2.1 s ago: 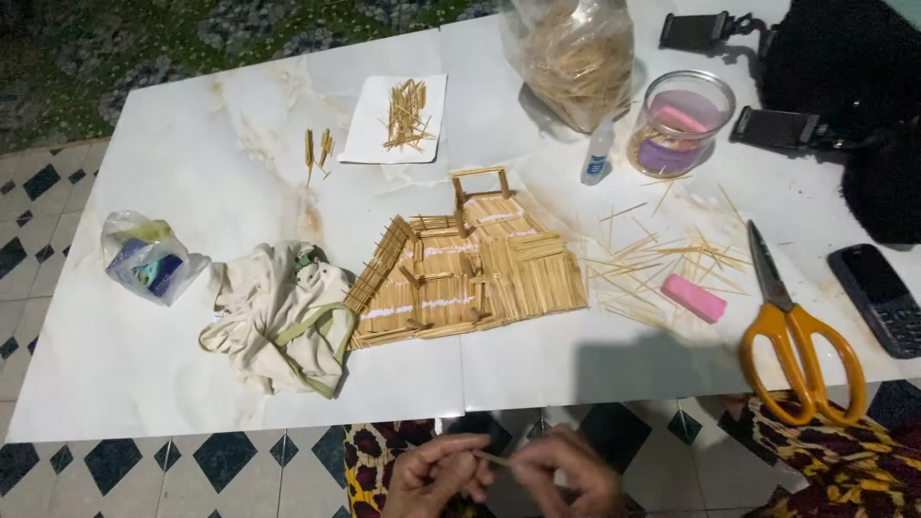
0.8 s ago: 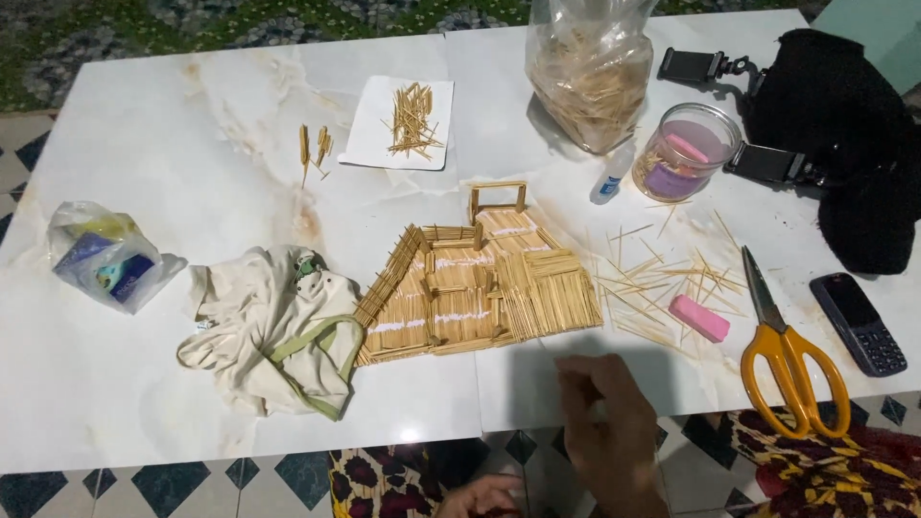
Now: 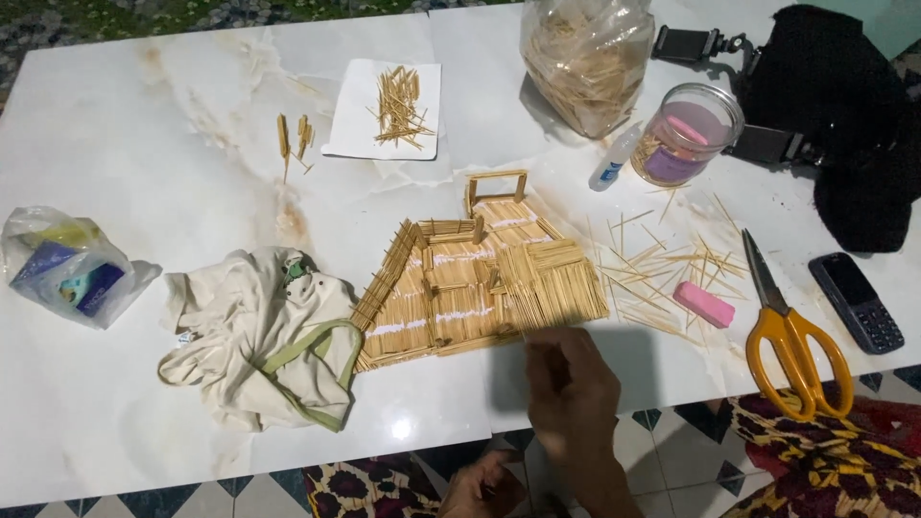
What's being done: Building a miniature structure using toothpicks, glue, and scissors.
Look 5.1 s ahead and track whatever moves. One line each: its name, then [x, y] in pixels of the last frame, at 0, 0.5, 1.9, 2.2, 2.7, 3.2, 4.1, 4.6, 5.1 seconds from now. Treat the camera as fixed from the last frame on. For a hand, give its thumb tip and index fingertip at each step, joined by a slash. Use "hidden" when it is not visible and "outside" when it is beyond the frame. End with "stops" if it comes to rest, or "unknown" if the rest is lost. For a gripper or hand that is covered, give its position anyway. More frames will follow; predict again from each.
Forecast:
wooden toothpick: [524, 337] [517, 325] [538, 328] hidden hidden hidden [624, 437] [628, 419] [613, 403]
wooden toothpick: hidden hidden hidden hidden [662, 312] [681, 311] [616, 404] [627, 419] [612, 402]
left hand: [515, 494]/[522, 462] [516, 493]/[522, 459] [510, 497]/[522, 459] [517, 489]/[523, 460] [524, 486]/[528, 457] [512, 502]/[532, 460] [627, 416]/[630, 404] [661, 452]/[657, 441] [623, 408]/[629, 397]
right hand: [533, 357]/[530, 344] [523, 331]/[525, 333] [544, 336]/[551, 330] [657, 355]/[659, 345] [678, 326]/[676, 316] [698, 318]/[702, 317] [630, 480]/[639, 445] [646, 470]/[661, 457] [776, 402]/[792, 389]

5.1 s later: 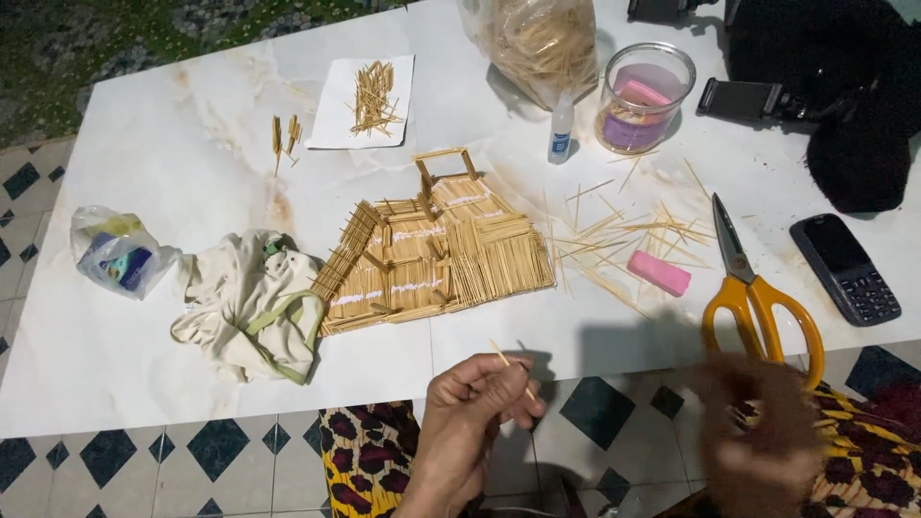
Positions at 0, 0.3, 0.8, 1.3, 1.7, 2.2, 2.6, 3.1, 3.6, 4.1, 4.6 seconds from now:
orange-handled scissors: [747, 291] [747, 291] [747, 291] [771, 287] [871, 310] [796, 339] [793, 340] [788, 293] [752, 294] [741, 301] [741, 301]
wooden toothpick: [514, 370] [566, 342] [696, 321] [730, 283] [733, 276] [739, 287] [720, 289] [651, 324] [536, 432] [468, 436] [461, 406]
wooden toothpick: [514, 370] [566, 342] [695, 322] [726, 283] [729, 277] [734, 287] [715, 290] [650, 324] [536, 432] [467, 436] [461, 406]
left hand: [520, 374]/[533, 366] [574, 343]/[580, 332] [715, 342]/[720, 318] [748, 304]/[751, 272] [737, 296]/[759, 272] [741, 303]/[747, 306] [707, 299]/[726, 299] [655, 340]/[664, 328] [525, 448]/[527, 443] [459, 432]/[471, 437] [461, 407]/[447, 378]
right hand: [704, 380]/[717, 365] [679, 387]/[695, 338] [771, 334]/[813, 308] [771, 341]/[811, 299] [826, 385]/[887, 284] [746, 429]/[803, 303] [734, 405]/[808, 307] [779, 323]/[791, 313] [753, 339]/[791, 298] [475, 450]/[474, 442] [481, 419]/[490, 406]

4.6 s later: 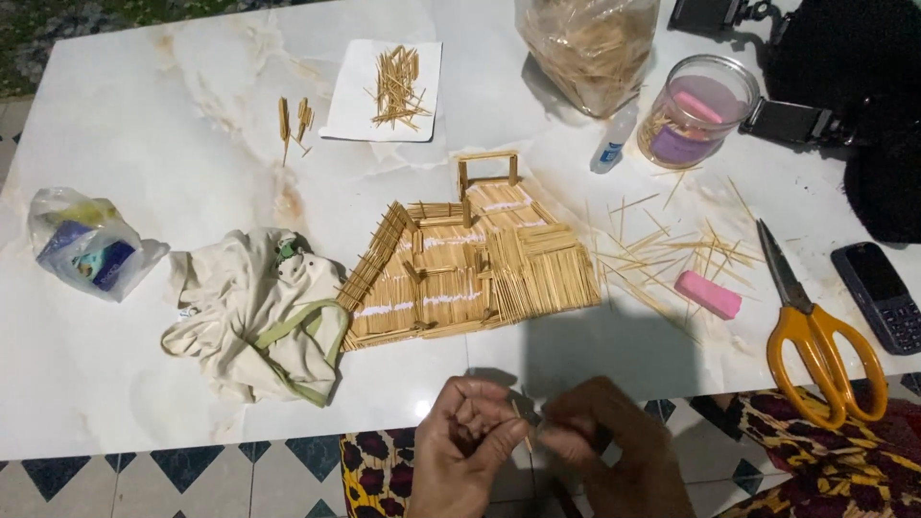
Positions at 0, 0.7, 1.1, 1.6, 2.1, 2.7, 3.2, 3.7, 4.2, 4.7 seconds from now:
wooden toothpick: [522, 427] [522, 423] [537, 429] [543, 314] [491, 284] [488, 276] hidden hidden hidden hidden
wooden toothpick: [522, 427] [522, 427] [529, 427] [453, 448] [438, 468] [440, 470] [437, 468] [543, 444] [576, 300] [502, 273]
left hand: [523, 428]/[507, 397] [523, 430]/[502, 378] [530, 431]/[514, 388] [455, 457]/[442, 415] [435, 469]/[426, 436] [437, 470]/[430, 441] [436, 471]/[430, 449] [548, 461]/[526, 422] [478, 455]/[464, 413] [391, 493]/[374, 456]
right hand: [543, 441]/[553, 427] [527, 426]/[534, 420] [548, 422]/[553, 431] [549, 317]/[552, 310] [503, 283]/[499, 290] [508, 276]/[498, 276] [525, 267]/[524, 271] [553, 448]/[550, 443] [582, 314]/[577, 303] [511, 278]/[510, 275]

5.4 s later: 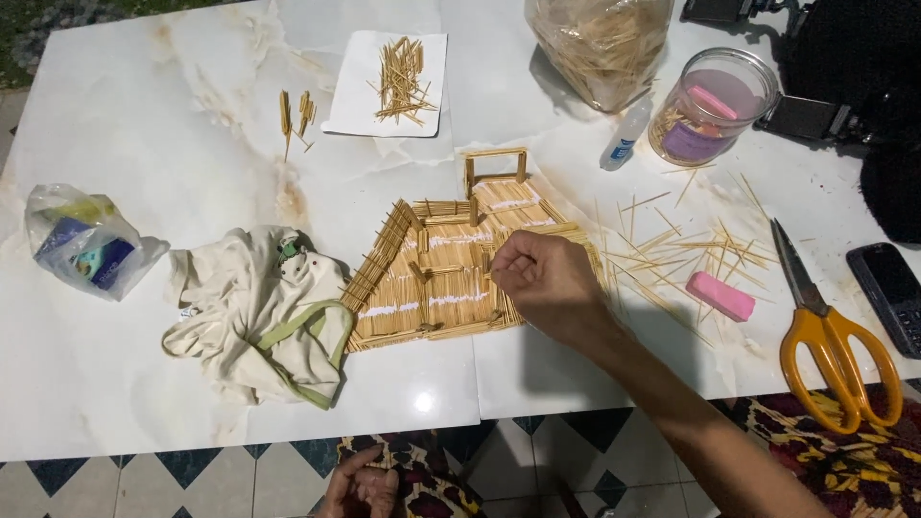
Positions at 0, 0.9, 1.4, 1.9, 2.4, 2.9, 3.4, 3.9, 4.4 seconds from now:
wooden toothpick: [491, 278] [507, 289] hidden hidden hidden hidden hidden hidden hidden
wooden toothpick: hidden hidden hidden hidden hidden hidden [762, 340] [748, 323] [727, 333]
left hand: [391, 488]/[374, 453] [388, 486]/[372, 451] [385, 482]/[370, 454] [386, 478]/[369, 456] [386, 473]/[369, 455] [441, 461]/[442, 443] [662, 488]/[652, 450] [778, 332]/[765, 319] [732, 302]/[726, 293]
right hand: [503, 280]/[498, 281] [547, 290]/[516, 286] [534, 300]/[507, 301] [539, 294]/[507, 290] [739, 321]/[735, 309] [732, 329]/[733, 334] [754, 315]/[756, 319] [731, 339]/[733, 338] [731, 349]/[718, 332]

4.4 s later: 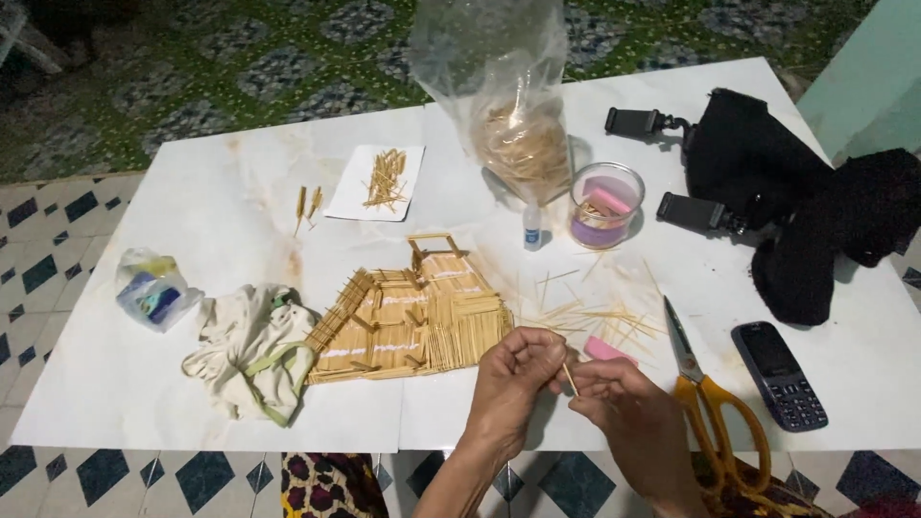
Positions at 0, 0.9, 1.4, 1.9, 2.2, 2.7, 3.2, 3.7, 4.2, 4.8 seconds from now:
orange-handled scissors: [696, 387] [696, 387] [696, 387] [719, 379] [726, 385] [701, 428] [682, 432] [701, 436] [690, 421] [710, 384]
wooden toothpick: [570, 378] [502, 420] [570, 433] [663, 415] [670, 398] [662, 374] [659, 382] [663, 384] [617, 384] [489, 492]
wooden toothpick: [570, 378] [502, 420] [570, 433] [663, 415] [670, 398] [662, 374] [659, 382] [663, 384] [617, 384] [489, 492]
left hand: [561, 351]/[562, 345] [502, 420]/[503, 412] [578, 444]/[572, 440] [669, 429]/[666, 416] [676, 412]/[682, 381] [662, 391]/[674, 368] [663, 395]/[668, 390] [660, 398]/[672, 396] [612, 399]/[625, 391] outside/[490, 499]
right hand: [580, 394]/[577, 381] [612, 455]/[615, 439] [586, 471]/[602, 458] [713, 428]/[743, 390] [727, 438]/[759, 390] [720, 494]/[722, 413] [674, 505]/[697, 412] [703, 476]/[704, 419] [676, 452]/[683, 423] [693, 412]/[732, 400]

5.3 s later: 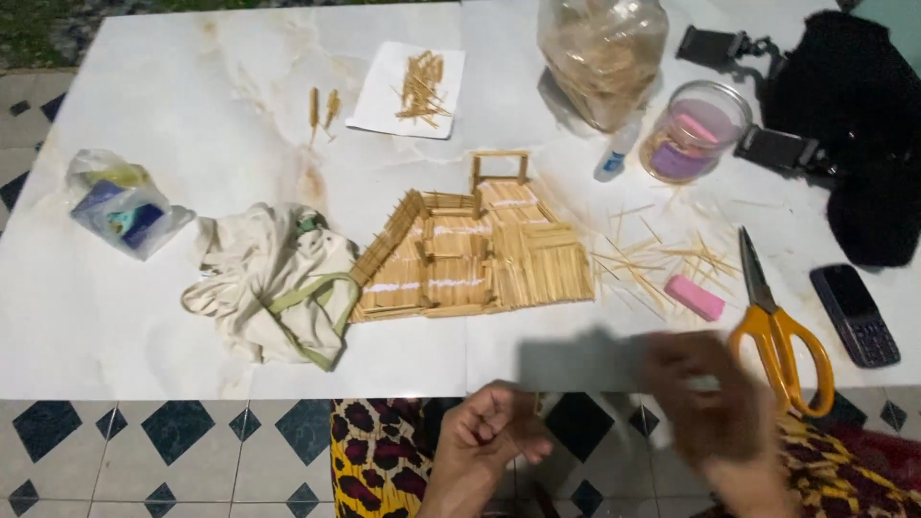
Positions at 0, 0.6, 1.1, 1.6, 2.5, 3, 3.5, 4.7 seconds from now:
wooden toothpick: [570, 414] [555, 408] [570, 279] [515, 273] [514, 273] [518, 276] hidden hidden
wooden toothpick: [569, 417] [554, 414] [453, 428] [381, 439] stops
left hand: [535, 432]/[530, 413] [553, 426]/[551, 418] [454, 454]/[454, 451] [378, 446]/[379, 446] stops
right hand: [645, 375]/[652, 348] [568, 409]/[571, 413] [573, 305]/[572, 268] [526, 277]/[520, 268] [524, 276]/[519, 273] [528, 280]/[525, 278] [526, 273]/[523, 258] [542, 252]/[537, 255]

